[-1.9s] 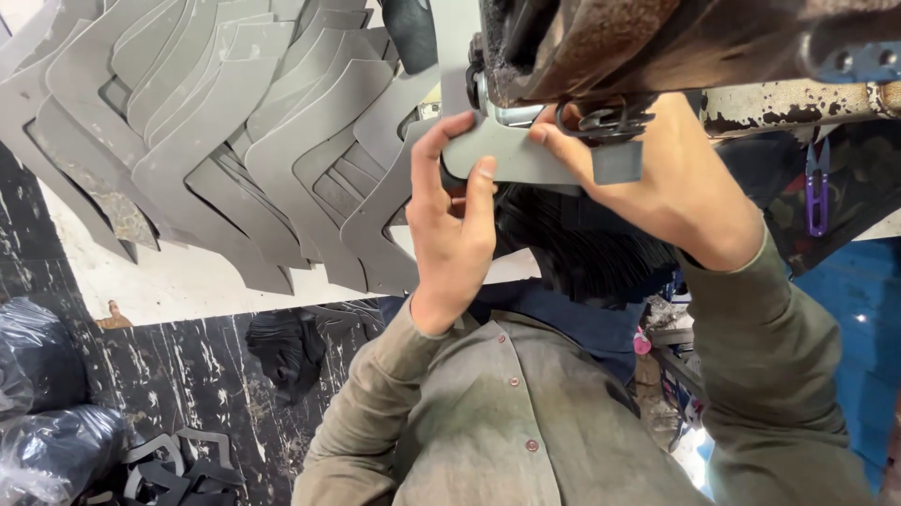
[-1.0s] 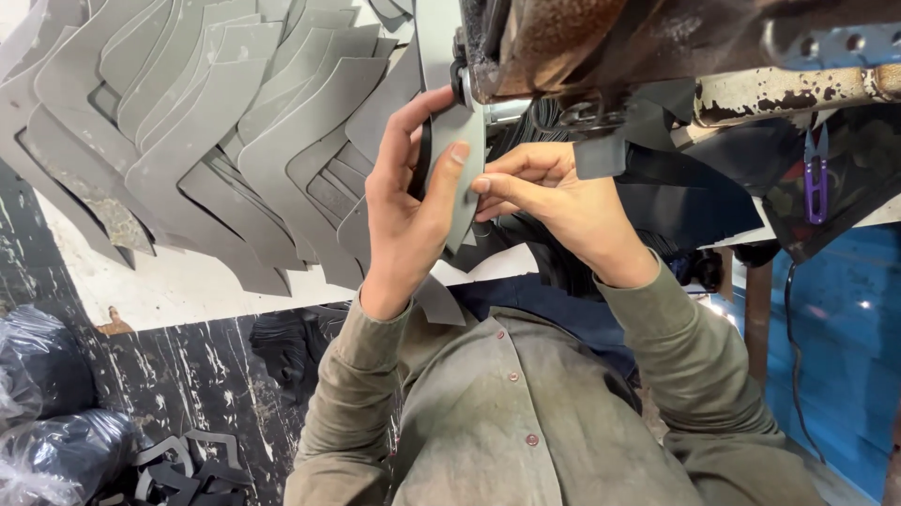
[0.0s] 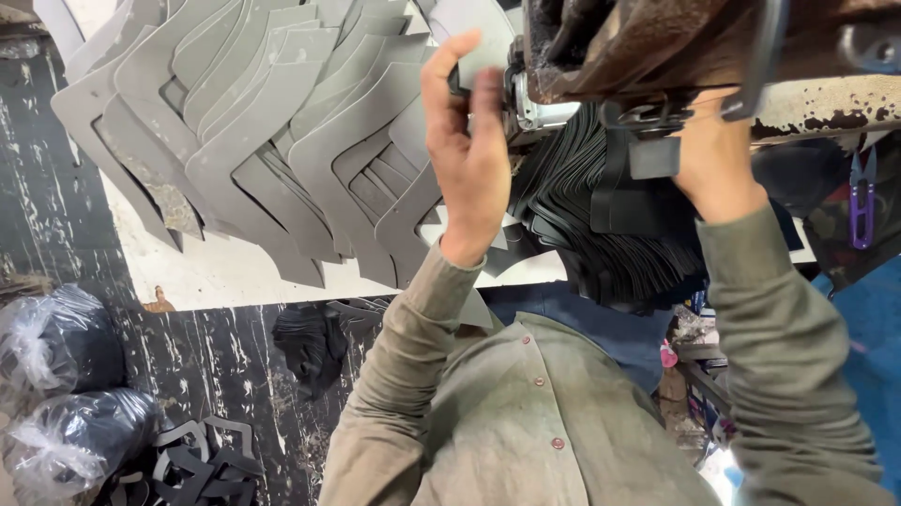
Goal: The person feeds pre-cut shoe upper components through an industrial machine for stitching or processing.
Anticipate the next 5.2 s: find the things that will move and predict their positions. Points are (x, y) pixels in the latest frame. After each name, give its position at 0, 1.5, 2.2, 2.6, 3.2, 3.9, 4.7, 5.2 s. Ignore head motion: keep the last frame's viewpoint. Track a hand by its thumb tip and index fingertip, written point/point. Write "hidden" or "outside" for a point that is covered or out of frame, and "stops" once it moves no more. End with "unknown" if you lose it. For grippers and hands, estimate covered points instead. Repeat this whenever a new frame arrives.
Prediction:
gray curved shoe piece: hidden (225, 186) (478, 276) (477, 255) (479, 240) (485, 229) (507, 173) (517, 159)
black curved shoe piece: hidden (553, 201) (454, 193) hidden hidden (463, 146) (477, 199) hidden
left hand: (485, 77)/(472, 44) (215, 157)/(229, 157) (469, 201)/(494, 160) (492, 180)/(502, 145) (500, 144)/(504, 117) (511, 142)/(496, 96) (516, 193)/(494, 155) (492, 116)/(486, 79)
right hand: (683, 111)/(695, 110) (561, 230)/(552, 232) (497, 315)/(494, 305) (478, 296)/(476, 293) (477, 284)/(474, 279) (506, 259)/(503, 251) (567, 173)/(568, 164) (537, 182)/(536, 179)

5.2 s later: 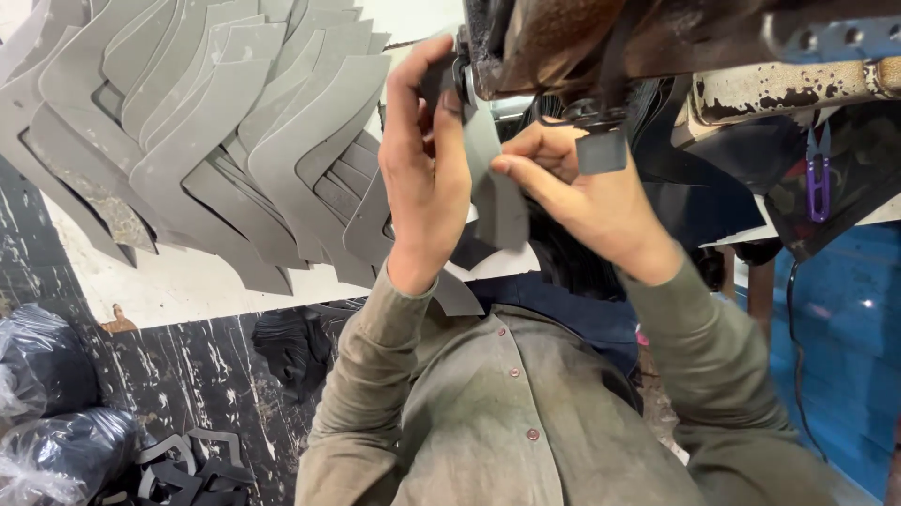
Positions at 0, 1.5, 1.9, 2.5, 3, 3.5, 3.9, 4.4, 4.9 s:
gray curved shoe piece: (481, 148) (472, 141) (492, 171) (488, 168) (510, 164) (489, 161) (467, 136) (465, 129) (451, 125)
left hand: (451, 103)/(441, 64) (461, 30)/outside (475, 122)/(462, 64) (459, 120)/(450, 80) (481, 144)/(457, 93) (460, 125)/(447, 83) (458, 138)/(443, 76) (459, 157)/(447, 97) (450, 155)/(448, 105)

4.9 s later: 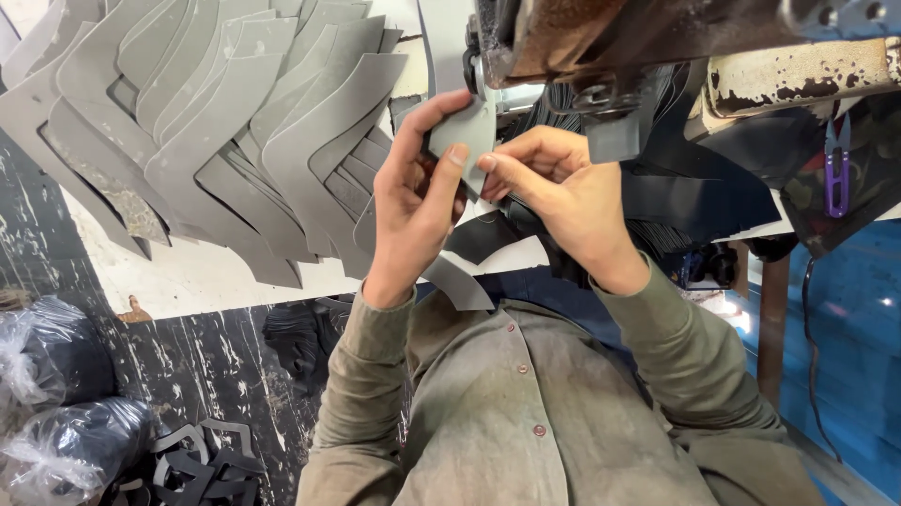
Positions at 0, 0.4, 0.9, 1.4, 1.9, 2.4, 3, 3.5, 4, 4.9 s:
gray curved shoe piece: (465, 119) (448, 71) (457, 56) (455, 40) (442, 45) hidden hidden hidden hidden hidden
gray curved shoe piece: (365, 236) (365, 236) (365, 236) (365, 236) (365, 236) (402, 243) (297, 275) (413, 258) (467, 300) (457, 241)
black curved shoe piece: (621, 190) (614, 190) (606, 190) (614, 192) (612, 195) (619, 195) (646, 204) (449, 268) (440, 351) (427, 144)
left hand: (463, 149)/(461, 99) (464, 85)/(459, 53) (452, 54)/outside (475, 23)/(478, 38) (425, 34)/(419, 44) (415, 238)/(381, 222) (281, 259)/(294, 253) (402, 278)/(410, 264) (445, 212)/(473, 170) (464, 127)/(461, 100)
right hand: (495, 162)/(489, 162) (506, 129)/(498, 130) (618, 186)/(644, 167) (596, 202)/(643, 178) (599, 205)/(636, 182) (618, 201)/(648, 182) (656, 199)/(662, 200) (455, 285)/(453, 277) (496, 327)/(498, 321) (470, 272)/(465, 268)

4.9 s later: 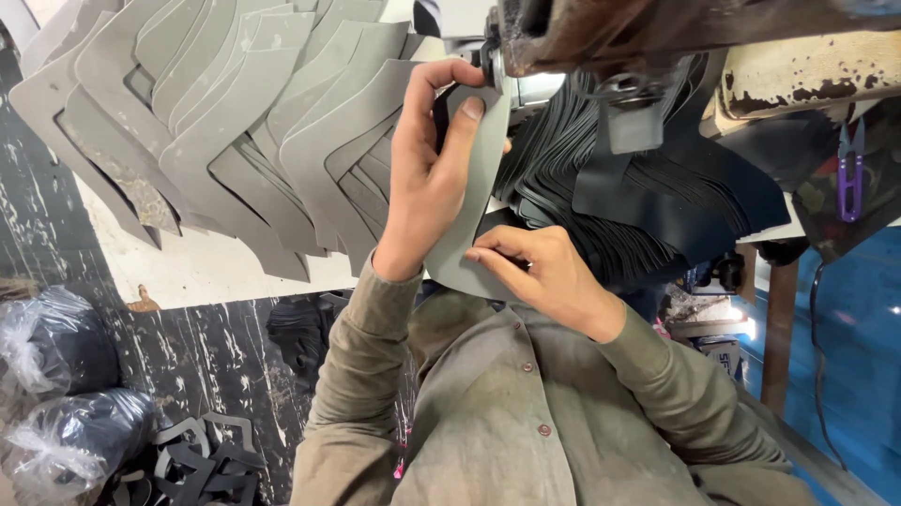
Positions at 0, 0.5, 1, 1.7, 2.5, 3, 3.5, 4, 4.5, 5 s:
gray curved shoe piece: (467, 225) (486, 202) (494, 158) (506, 140) (488, 119) (480, 105) (470, 36) hidden hidden hidden
gray curved shoe piece: (300, 159) (300, 159) (300, 159) (300, 159) (300, 159) (300, 159) (300, 159) (322, 157) (296, 179) (431, 212)
black curved shoe piece: (442, 124) (451, 118) (463, 190) hidden hidden hidden hidden hidden hidden hidden
black curved shoe piece: (605, 186) (605, 186) hidden hidden hidden hidden hidden (606, 188) (618, 182) (465, 229)
left hand: (479, 110)/(477, 83) (498, 109)/(479, 66) (504, 185)/(477, 135) (488, 112)/(472, 59) (484, 141)/(474, 88) (480, 127)/(474, 81) (486, 44)/(482, 21) (347, 177)/(312, 149) (307, 172)/(283, 164) (432, 249)/(438, 227)
right hand: (479, 258)/(474, 254) (509, 225)/(501, 221) (541, 150)/(541, 144) (529, 161)/(519, 160) (514, 177)/(504, 177) (511, 153)/(497, 156) (578, 116)/(582, 77) (615, 189)/(635, 181) (618, 200)/(638, 216) (460, 261)/(459, 249)

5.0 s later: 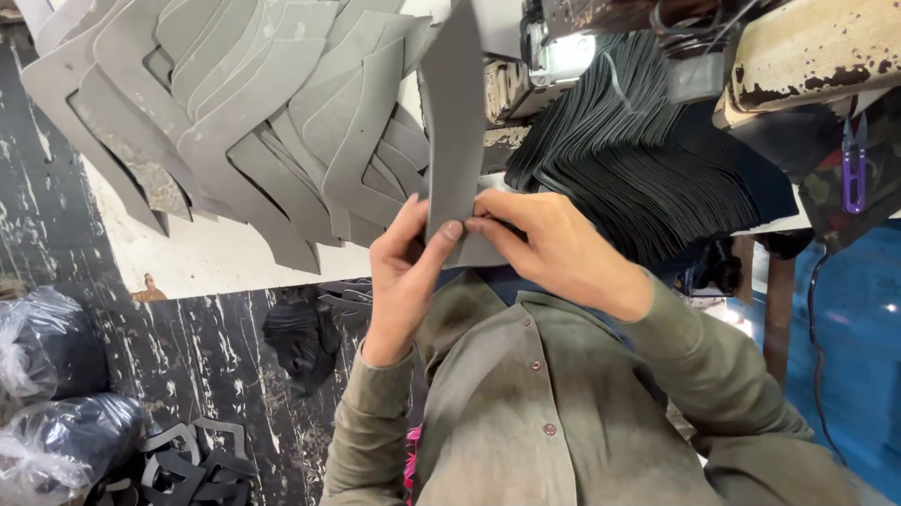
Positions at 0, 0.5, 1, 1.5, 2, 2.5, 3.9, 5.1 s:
gray curved shoe piece: (450, 190) (495, 224) (503, 191) (523, 167) (520, 117) (577, 67) (525, 28) hidden
black curved shoe piece: (481, 211) (477, 165) (471, 118) (476, 97) (478, 168) hidden hidden hidden
stack of black shoe pieces: (626, 169) (626, 169) (626, 169) (626, 169) (626, 169) (626, 169) (626, 169) (641, 157)
left hand: (452, 227)/(457, 205) (499, 154)/(509, 97) (516, 105)/(515, 67) (522, 90)/(505, 48) (522, 160)/(495, 112) (508, 73)/(499, 30) (505, 67)/(502, 33) (459, 8)/outside
right hand: (481, 237)/(479, 226) (502, 280)/(497, 274) (496, 249)/(490, 246) (534, 204)/(526, 202) (554, 127)/(552, 118) (582, 98)/(584, 87) (537, 98)/(523, 99) (666, 175)/(716, 93)

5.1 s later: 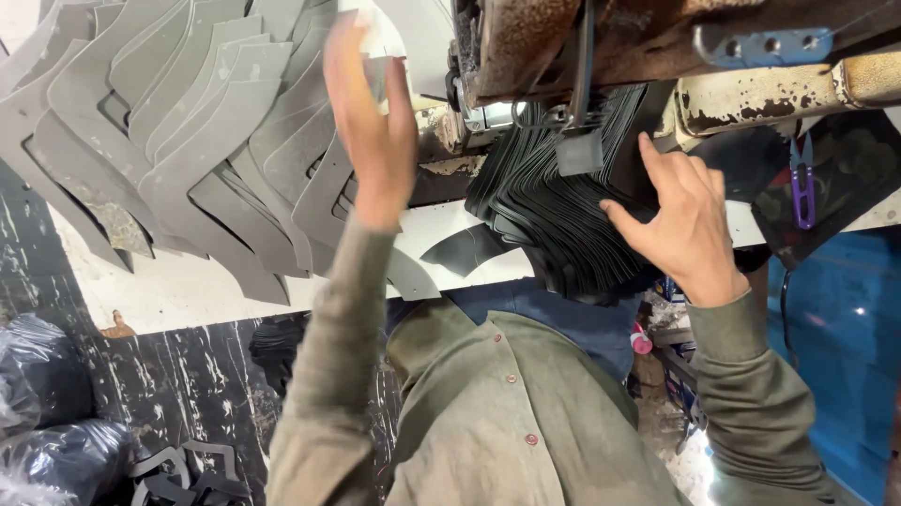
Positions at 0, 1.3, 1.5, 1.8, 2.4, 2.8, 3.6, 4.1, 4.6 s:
gray curved shoe piece: (313, 214) (306, 225) (288, 247) (285, 299) (378, 328) (407, 286) (425, 251) stops
black curved shoe piece: hidden (565, 197) (541, 203) (460, 231) (400, 354) (402, 296) (407, 168) (404, 168) (413, 169)
stack of black shoe pieces: (577, 197) (586, 217) stops
left hand: (398, 65)/(378, 39) (368, 244)/(341, 217) (309, 234)/(270, 225) (299, 273)/(304, 261) (403, 234)/(428, 195) (443, 190)/(439, 157) (448, 174)/(429, 123) (445, 174)/(425, 125) (452, 173)/(435, 117)
right hand: (608, 208)/(645, 133) (581, 185)/(595, 186) (565, 209)/(579, 216) (457, 266)/(456, 264) (449, 338)/(453, 329) (434, 307)/(434, 304) (448, 282)/(450, 274) (486, 182)/(504, 138) (454, 274)/(451, 263)

